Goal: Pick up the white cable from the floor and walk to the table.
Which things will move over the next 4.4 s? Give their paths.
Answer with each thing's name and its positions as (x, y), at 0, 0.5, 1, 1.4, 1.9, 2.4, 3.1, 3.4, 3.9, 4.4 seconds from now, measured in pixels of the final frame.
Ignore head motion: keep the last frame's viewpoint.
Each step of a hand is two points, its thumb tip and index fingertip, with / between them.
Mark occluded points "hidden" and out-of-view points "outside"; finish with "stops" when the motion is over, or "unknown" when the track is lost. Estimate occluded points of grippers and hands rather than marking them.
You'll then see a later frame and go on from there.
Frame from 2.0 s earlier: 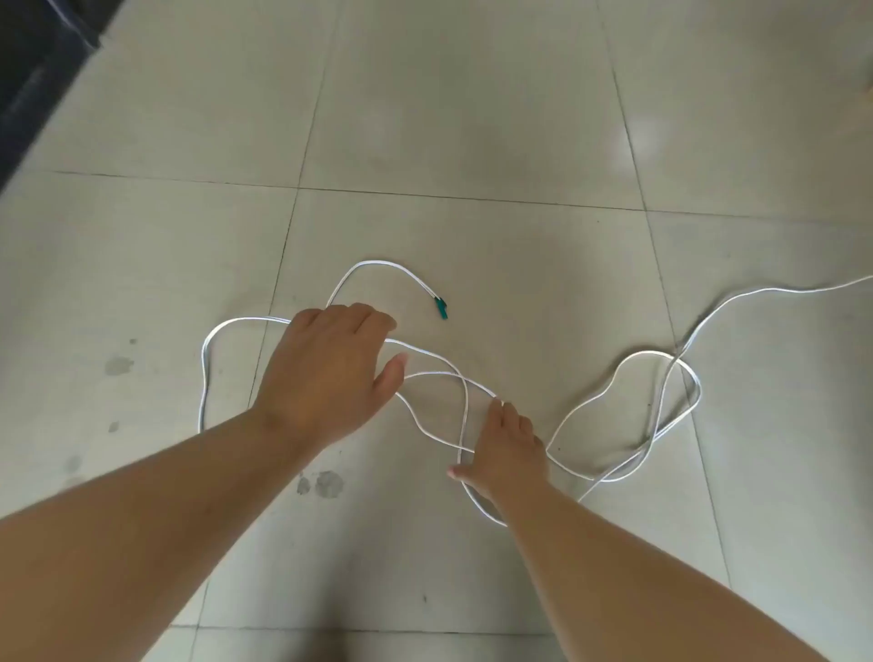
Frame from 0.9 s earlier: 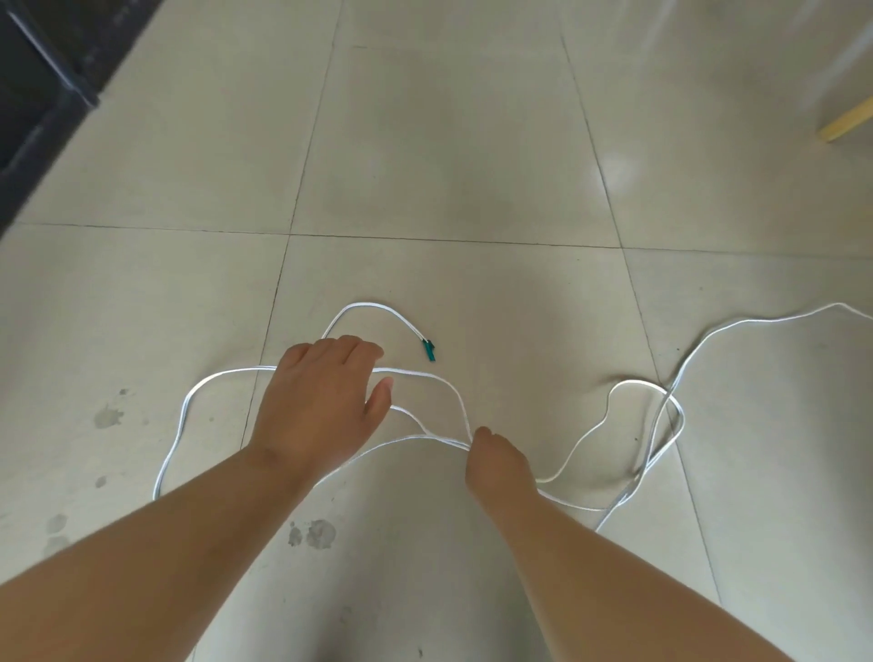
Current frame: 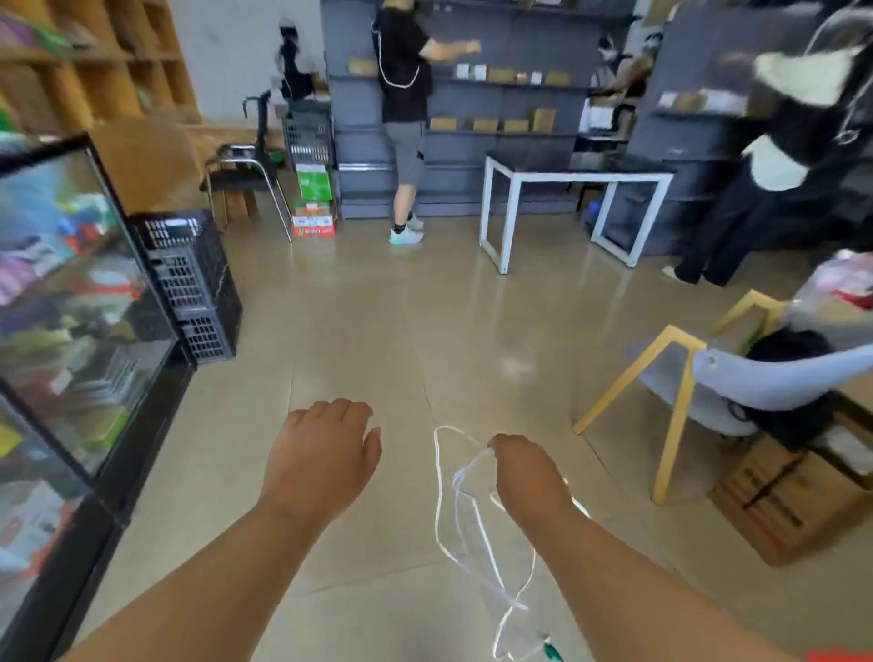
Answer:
white cable with green connector: (477, 512) (517, 336) (526, 254) (536, 222) (558, 184) (558, 179) (582, 168) (596, 153) (596, 145) (594, 131)
left hand: (365, 440)/(356, 432) (436, 222)/(418, 228) (428, 135)/(416, 144) (450, 181)/(443, 169) (493, 118)/(484, 120) (513, 115)/(506, 118) (545, 112)/(540, 115) (564, 104)/(559, 106) (565, 107)/(560, 112) (566, 99)/(562, 102)
right hand: (513, 466)/(493, 453) (615, 267)/(589, 262) (575, 200)/(556, 201) (585, 180)/(572, 182) (586, 151)/(571, 151) (589, 145)/(578, 147) (609, 134)/(604, 133) (617, 123)/(613, 122) (614, 119)/(612, 117) (610, 112)/(608, 109)

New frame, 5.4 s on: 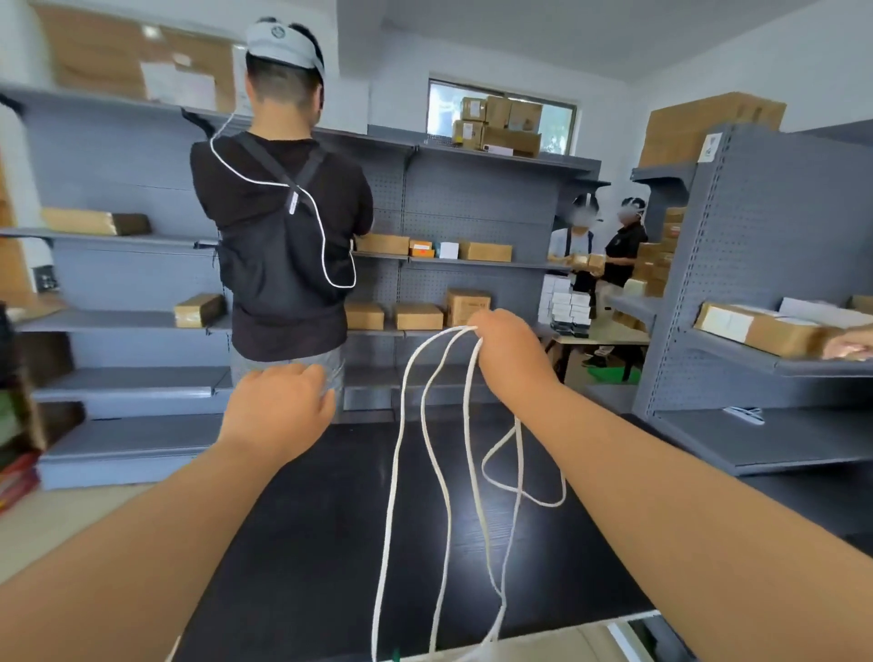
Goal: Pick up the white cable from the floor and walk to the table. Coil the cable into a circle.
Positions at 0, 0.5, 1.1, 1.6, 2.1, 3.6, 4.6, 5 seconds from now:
white cable with green connector: (473, 471) (349, 371) (397, 407) (463, 461) (487, 471) (484, 450) (445, 418) (486, 388)
left hand: (326, 381)/(307, 394) (234, 292)/(221, 291) (306, 336)/(295, 336) (389, 394)/(378, 397) (410, 408)/(399, 413) (363, 405)/(356, 410) (397, 368)/(391, 370) (466, 362)/(453, 356)
right hand: (488, 340)/(474, 343) (373, 240)/(357, 238) (431, 325)/(420, 326) (510, 409)/(505, 412) (540, 435)/(539, 442) (411, 448)/(404, 450) (446, 382)/(437, 378) (468, 313)/(466, 315)

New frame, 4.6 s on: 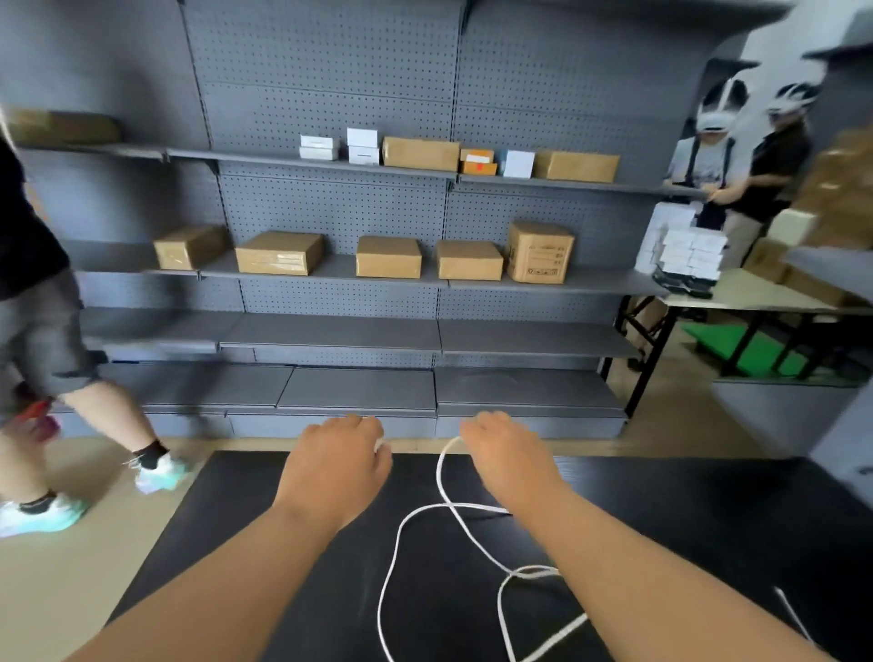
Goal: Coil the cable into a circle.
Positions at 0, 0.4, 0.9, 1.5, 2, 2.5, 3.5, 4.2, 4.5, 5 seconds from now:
white cable with green connector: (484, 550) (597, 556) (630, 541) (457, 419) (460, 392) (485, 376) (424, 418) (481, 438) (507, 422) (530, 385)
left hand: (387, 432)/(381, 424) (545, 466)/(513, 430) (572, 476)/(579, 494) (419, 340)/(442, 307) (437, 344)/(455, 333) (461, 291)/(483, 294) (484, 282)/(493, 301) (495, 322)/(505, 333) (516, 356)/(526, 362) (539, 335)/(539, 354)
right hand: (492, 458)/(476, 448) (561, 332)/(557, 339) (709, 254)/(686, 274) (638, 282)/(629, 275) (609, 283)/(600, 280) (601, 303)/(591, 297) (518, 286)/(500, 208) (529, 278)/(566, 312) (555, 262)/(558, 283) (598, 238)/(590, 257)

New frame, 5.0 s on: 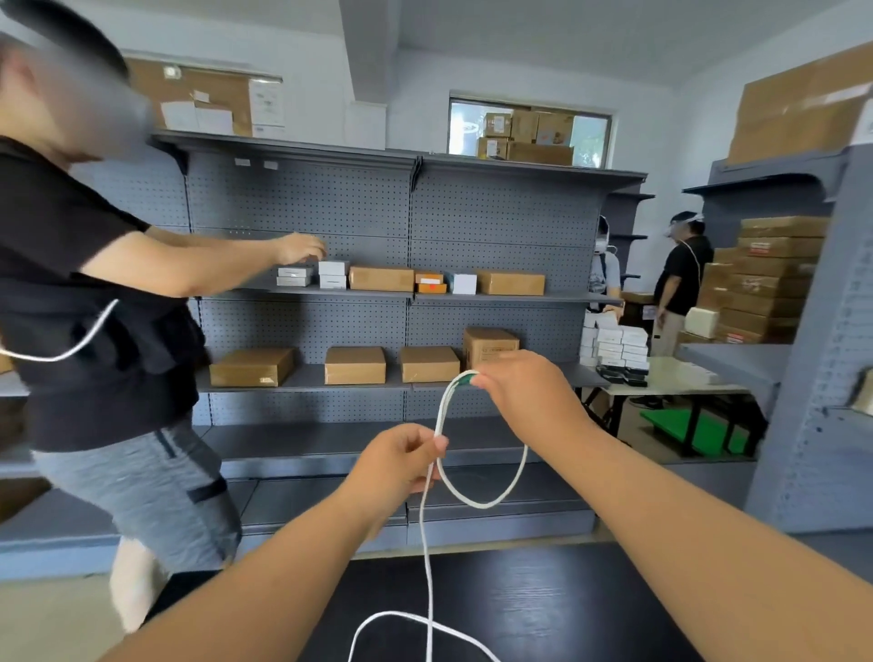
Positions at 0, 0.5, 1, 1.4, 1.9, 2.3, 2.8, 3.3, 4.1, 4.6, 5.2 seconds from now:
white cable with green connector: (442, 475) (456, 460) (373, 391) (367, 349) (393, 475) (414, 494) (428, 494) (443, 484) (393, 526) (425, 519) (432, 525)
left hand: (446, 437)/(448, 451) (454, 457)/(469, 462) (374, 333)/(377, 352) (380, 273)/(383, 286) (405, 406)/(409, 417) (431, 424)/(435, 439) (425, 434)/(437, 445) (434, 432)/(445, 437) (431, 420)/(434, 432) (439, 453)/(441, 457) (428, 470)/(437, 472)
right hand: (476, 370)/(477, 380) (500, 351)/(502, 370) (489, 358)/(485, 387) (482, 347)/(466, 371) (485, 456)/(483, 485) (450, 433)/(452, 434) (468, 416)/(478, 441) (494, 397)/(482, 417) (459, 416)/(446, 425) (468, 420)/(460, 425) (496, 408)/(494, 417)

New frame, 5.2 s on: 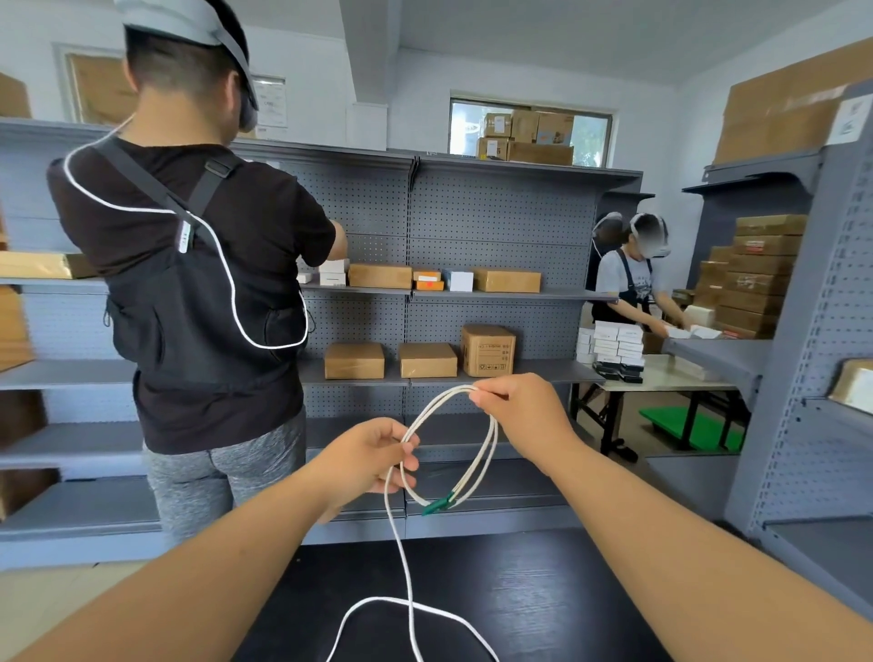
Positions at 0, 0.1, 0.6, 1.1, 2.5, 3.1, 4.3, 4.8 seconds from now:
white cable with green connector: (412, 494) (412, 496) (414, 481) (413, 469) (389, 441) (400, 468) (395, 486) (395, 488)
left hand: (410, 445)/(418, 447) (407, 447)/(417, 447) (407, 443)/(416, 443) (436, 484)/(429, 439) (372, 398)/(353, 389) (395, 400)/(385, 405) (389, 429)/(391, 425) (388, 407)/(395, 400)
right hand: (473, 388)/(473, 398) (477, 391)/(475, 399) (487, 385)/(480, 383) (492, 384)/(484, 390) (472, 409)/(467, 411) (437, 427)/(440, 412) (451, 420)/(442, 423) (446, 425)/(434, 400)

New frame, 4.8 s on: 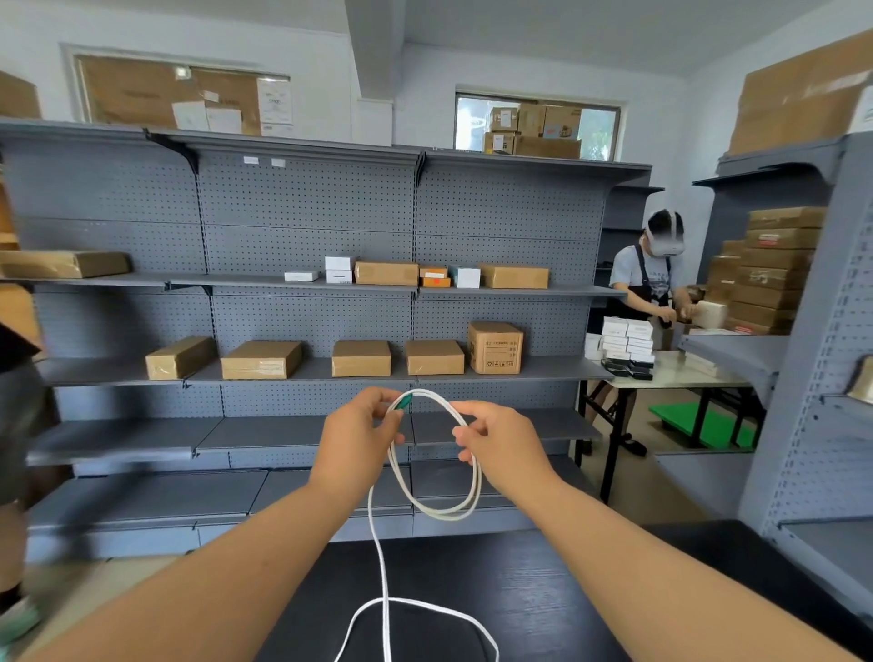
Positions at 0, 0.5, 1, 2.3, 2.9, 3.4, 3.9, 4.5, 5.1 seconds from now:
white cable with green connector: (405, 489) (411, 487) (412, 486) (407, 473) (407, 491) (413, 509) (412, 491) (407, 503) (420, 485)
left hand: (397, 407)/(405, 399) (401, 396)/(407, 398) (393, 399)/(401, 397) (396, 383)/(402, 372) (412, 394)/(417, 377) (425, 409)/(433, 400) (415, 398)/(433, 415) (423, 419)/(430, 435) (415, 451)/(430, 452)
right hand: (457, 424)/(444, 399) (460, 423)/(444, 383) (461, 422)/(441, 392) (465, 417)/(446, 386) (440, 390)/(434, 399) (446, 389)/(443, 409) (479, 391)/(467, 406) (454, 412)/(451, 426) (479, 389)/(467, 396)

